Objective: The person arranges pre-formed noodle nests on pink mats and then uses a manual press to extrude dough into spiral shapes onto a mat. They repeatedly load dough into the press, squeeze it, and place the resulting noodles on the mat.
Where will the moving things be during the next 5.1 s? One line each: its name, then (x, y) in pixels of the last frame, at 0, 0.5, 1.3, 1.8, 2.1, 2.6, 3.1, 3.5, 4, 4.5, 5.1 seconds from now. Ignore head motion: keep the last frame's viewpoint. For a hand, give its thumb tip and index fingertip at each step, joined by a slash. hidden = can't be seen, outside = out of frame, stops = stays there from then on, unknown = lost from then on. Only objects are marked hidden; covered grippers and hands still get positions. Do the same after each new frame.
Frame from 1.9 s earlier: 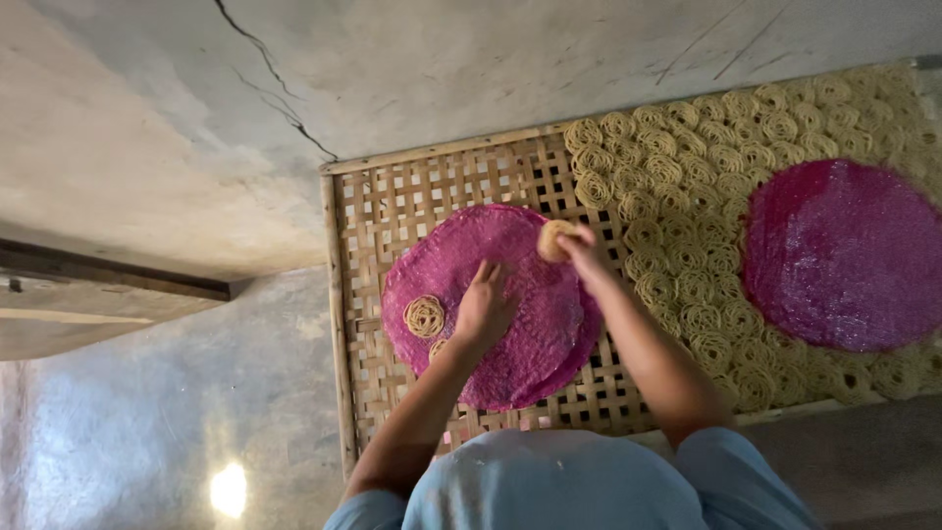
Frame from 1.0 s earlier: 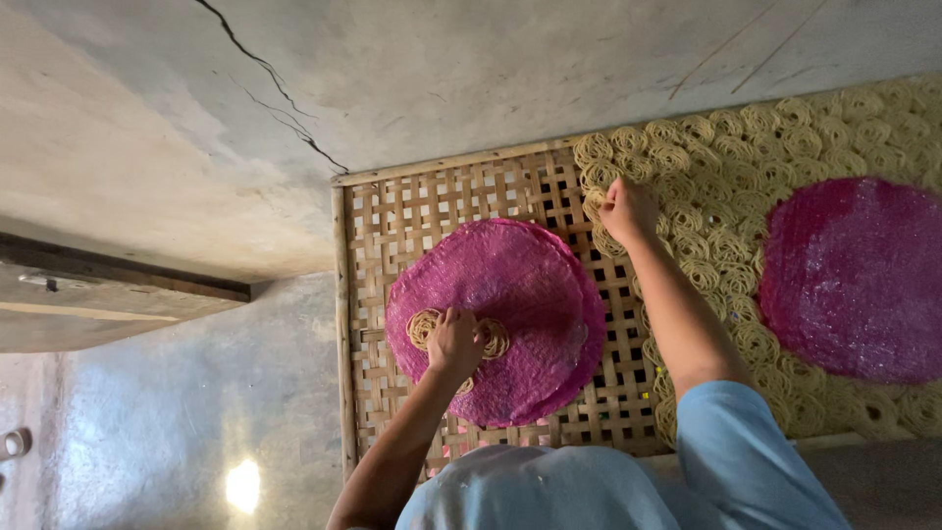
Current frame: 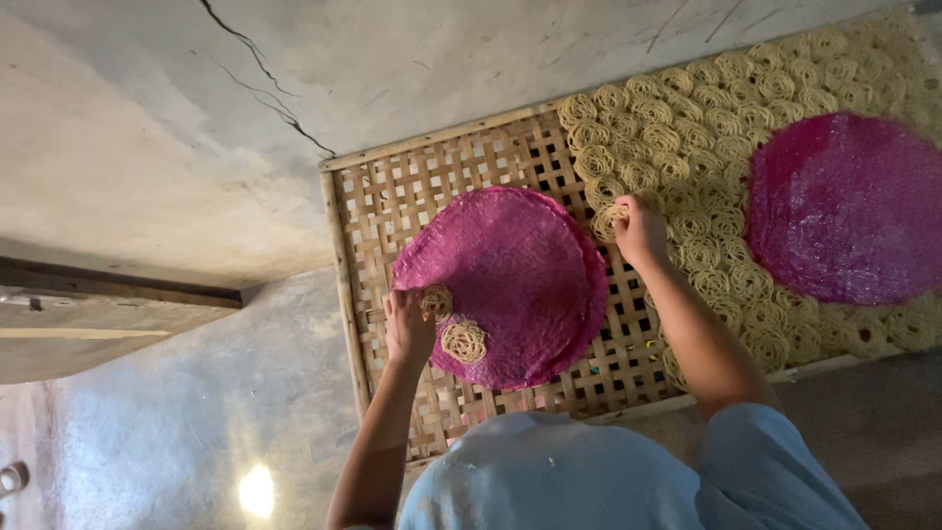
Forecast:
round pale pink mesh mat: (497, 287) (504, 298) (514, 308) (494, 307) (494, 307) (494, 307) (490, 312) (498, 316) (486, 299) (841, 178) (826, 218)
yellow noodle nest: (611, 222) (619, 240) stops
yellow noodle nest: (434, 302) (469, 333) (489, 337) (622, 269) (622, 270) (631, 275) stops
yellow noodle nest: (464, 342) (464, 342) (464, 342) (464, 342) (480, 366) (481, 382) (530, 372) (629, 314) (642, 294) (648, 289) hidden
yellow noodle nest: hidden hidden hidden hidden hidden hidden hidden hidden hidden (542, 299) (551, 326)
left hand: (435, 310)/(420, 286) (466, 326)/(465, 315) (453, 344)/(465, 330) (446, 336)/(435, 305) (483, 361)/(474, 334) (473, 384)/(478, 368) (455, 385)/(451, 383) (589, 367)/(570, 317) (551, 329)/(551, 300) (535, 300)/(516, 273) (560, 321)/(559, 315)
right hand: (615, 214)/(619, 198) (473, 322)/(464, 328) (474, 341)/(475, 333) (621, 260)/(626, 251) (629, 259)/(643, 241) (518, 373)/(510, 355) (514, 376)/(512, 367) (618, 304)/(614, 297) (633, 294)/(644, 270) (916, 223)/(905, 228) (589, 328)/(572, 319)

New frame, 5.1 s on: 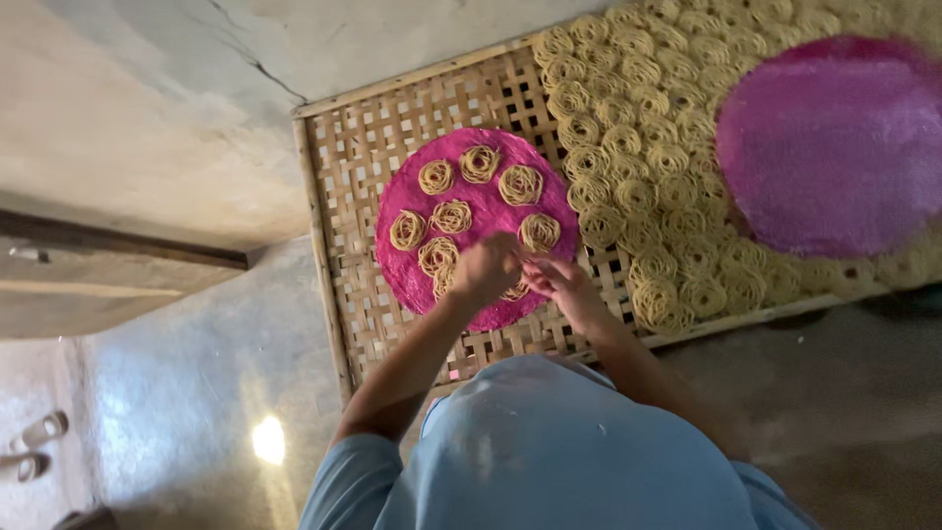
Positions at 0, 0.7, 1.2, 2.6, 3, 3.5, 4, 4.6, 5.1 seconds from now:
yellow noodle nest: (511, 262) (603, 264) (599, 248) (599, 248) (599, 248) hidden hidden hidden hidden
yellow noodle nest: (512, 286) (522, 286) (611, 299) (557, 264) (557, 264) hidden hidden hidden hidden
yellow noodle nest: (539, 233) (539, 233) (539, 233) (578, 297) (578, 297) hidden hidden hidden hidden
yellow noodle nest: (447, 284) (447, 284) (447, 284) (450, 279) (474, 273) (529, 91) (506, 41) (515, 45) (515, 45)
yellow noodle nest: (480, 163) (480, 163) (480, 163) (480, 163) (480, 163) (480, 163) (480, 163) (476, 159) (484, 134)
left hand: (520, 258)/(521, 252) (524, 288)/(525, 291) (533, 240)/(520, 214) (441, 280)/(434, 270) (454, 265)/(453, 260) (391, 214)/(377, 202) (389, 207)/(376, 197) (383, 203)/(383, 199) (377, 207)/(378, 203)
right hand: (545, 262)/(533, 255) (584, 278)/(594, 261) (612, 291)/(621, 274) (529, 296)/(524, 279) (477, 270)/(463, 255) (516, 84)/(516, 73) (508, 24)/(511, 8) (470, 162)/(469, 158) (474, 130)/(473, 135)

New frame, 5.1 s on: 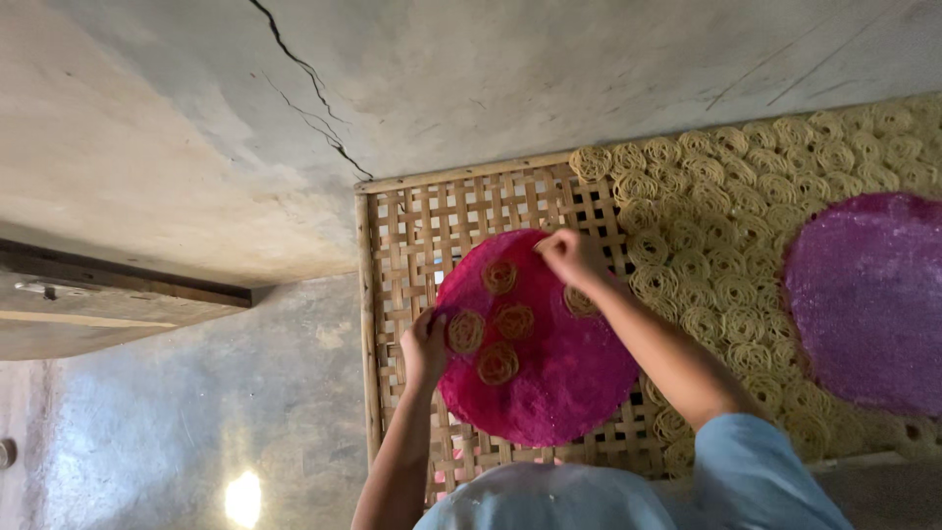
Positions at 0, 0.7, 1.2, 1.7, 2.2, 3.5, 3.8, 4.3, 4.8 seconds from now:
round bright pink mesh mat: (536, 337) (536, 341) (537, 345) (529, 361) (467, 344) stops
yellow noodle nest: (551, 246) (595, 182) stops
yellow noodle nest: (580, 299) (580, 299) (580, 299) (580, 299) (533, 339) (604, 218) stops
yellow noodle nest: (499, 275) (499, 275) (499, 275) (499, 275) (499, 275) (588, 270) (606, 249) stops
yellow noodle nest: (465, 331) (465, 331) (465, 331) (465, 331) (465, 331) (465, 331) (465, 331) (487, 294) (609, 277)
left hand: (440, 316)/(439, 309) (439, 327)/(435, 313) (448, 388)/(442, 351) (420, 352)/(425, 317) (455, 301)/(445, 276) (483, 293)/(482, 271) (412, 306)/(389, 296) (496, 293)/(490, 293) (481, 335)/(472, 304)
right hand: (547, 248)/(544, 251) (602, 174)/(607, 171) (596, 293)/(598, 276) (611, 314)/(616, 286) (517, 352)/(522, 343) (578, 252)/(576, 244) (618, 246)/(616, 218) (524, 293)/(507, 298) (616, 273)/(618, 261)

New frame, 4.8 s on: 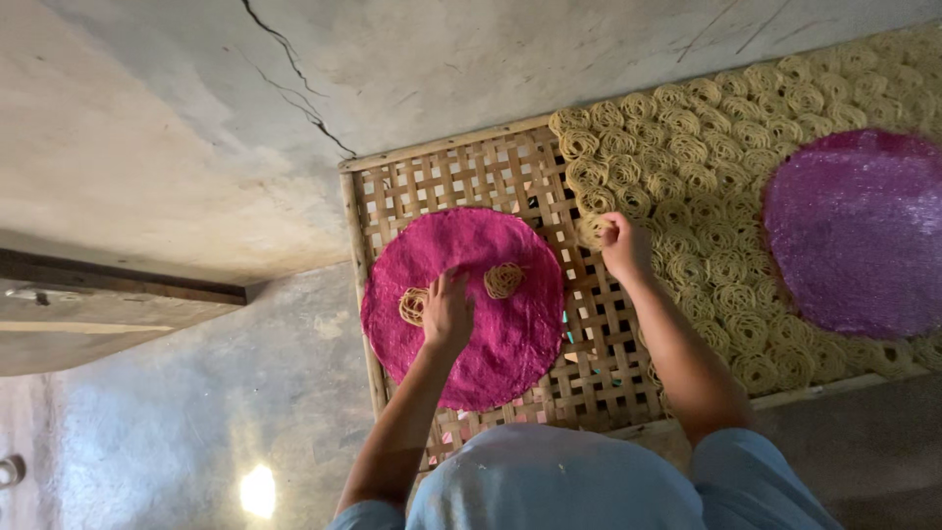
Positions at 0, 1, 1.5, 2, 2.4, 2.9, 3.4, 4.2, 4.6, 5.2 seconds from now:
round bright pink mesh mat: (464, 308) (464, 308) (464, 308) (464, 308) (456, 302) (420, 321) (790, 166) (832, 253) stops
yellow noodle nest: (503, 280) (601, 265) (608, 259) stops
yellow noodle nest: (417, 306) (424, 306) (506, 315) (611, 289) stops
yellow noodle nest: hidden hidden hidden hidden hidden (522, 255) (522, 255) (566, 280) (586, 317) (631, 294)
left hand: (475, 295)/(465, 266) (426, 313)/(418, 286) (497, 318)/(505, 327) (509, 394)/(506, 350) (469, 339)/(478, 332) (506, 426)/(499, 413) (527, 316)/(511, 282) (581, 283)/(580, 287) (546, 316)/(537, 285) (542, 310)/(539, 297)
right hand: (601, 223)/(602, 212) (602, 258)/(605, 252) (523, 305)/(504, 324) (612, 288)/(625, 272) (539, 311)/(537, 311) (451, 322)/(456, 335) (885, 209)/(865, 199) (623, 314)/(606, 319) (627, 304)/(629, 295) (641, 285)/(642, 282)

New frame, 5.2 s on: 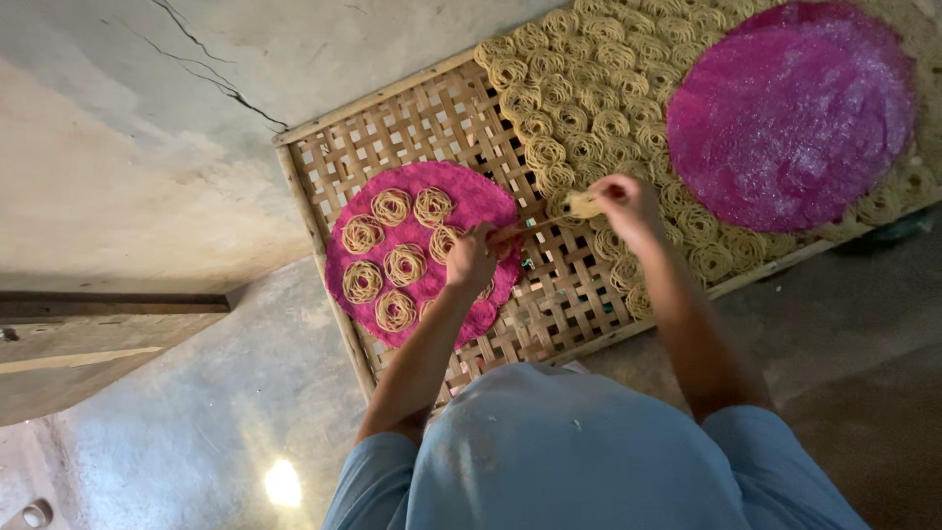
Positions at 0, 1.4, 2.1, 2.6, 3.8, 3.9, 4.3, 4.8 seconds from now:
round thin pink mesh mat: (422, 255) (422, 255) (422, 255) (422, 255) (422, 255) (422, 255) (452, 244) (462, 251)
yellow noodle nest: (583, 205) (576, 246) (576, 246) (576, 246) hidden hidden hidden hidden
yellow noodle nest: (497, 243) (587, 280) (592, 278) (592, 278) hidden hidden hidden hidden
yellow noodle nest: (481, 287) (481, 287) (588, 311) (602, 309) hidden hidden hidden hidden
yellow noodle nest: (445, 244) (445, 244) (445, 244) (449, 250) (460, 67) (457, 66) (468, 67) (468, 67)
yellow noodle nest: (390, 206) (390, 206) (390, 206) (390, 206) (390, 206) (407, 194) (450, 173) (493, 105)
left hand: (499, 238)/(495, 226) (465, 287)/(471, 265) (482, 273)/(464, 236) (452, 244)/(433, 231) (408, 198)/(387, 191) (410, 204)/(393, 196) (441, 186)/(427, 173) (381, 228)/(359, 221)
right hand: (589, 192)/(590, 189) (590, 275)/(594, 257) (595, 312)/(593, 290) (598, 305)/(606, 280) (449, 40)/(434, 11) (449, 40)/(435, 12) (442, 171)/(442, 176) (485, 94)/(481, 87)

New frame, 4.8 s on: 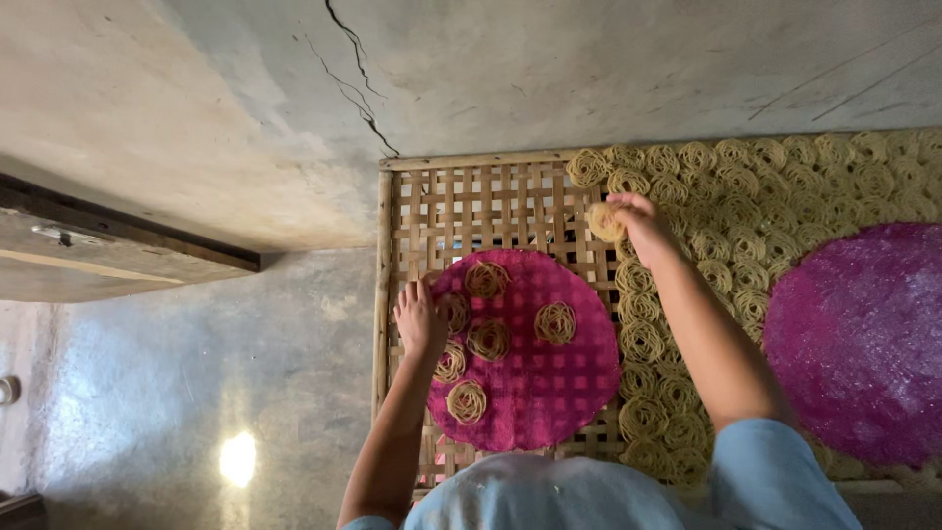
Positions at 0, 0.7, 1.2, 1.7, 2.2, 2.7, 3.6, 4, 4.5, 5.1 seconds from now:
round thin pink mesh mat: (518, 349) (516, 340) (496, 316) (481, 310) stops
yellow noodle nest: (605, 222) (595, 196) stops
yellow noodle nest: (486, 278) (491, 272) (549, 245) (597, 225) stops
yellow noodle nest: (555, 322) (555, 322) (555, 322) (499, 273) (571, 279) (598, 268) stops
yellow noodle nest: (489, 339) (489, 339) (489, 339) (489, 339) (489, 339) (454, 317) (556, 334) (597, 304) stops
yellow noodle nest: (467, 400) (467, 400) (467, 400) (467, 400) (467, 400) (467, 400) (467, 400) (467, 400) (467, 403) (543, 375)
left hand: (449, 296)/(430, 280) (458, 271)/(465, 261) (413, 270)/(413, 268) (499, 286)/(484, 264) (523, 302)/(518, 284) (448, 318)/(439, 302) (491, 376)/(483, 347) (458, 387)/(449, 365) (456, 406)/(450, 396) (478, 400)/(465, 378)
right hand: (603, 212)/(601, 201) (499, 244)/(506, 245) (542, 242)/(547, 235) (549, 251)/(550, 237) (569, 266)/(568, 266) (559, 275)/(561, 260) (549, 312)/(548, 303) (596, 295)/(602, 270) (493, 395)/(484, 376) (543, 352)/(539, 347)

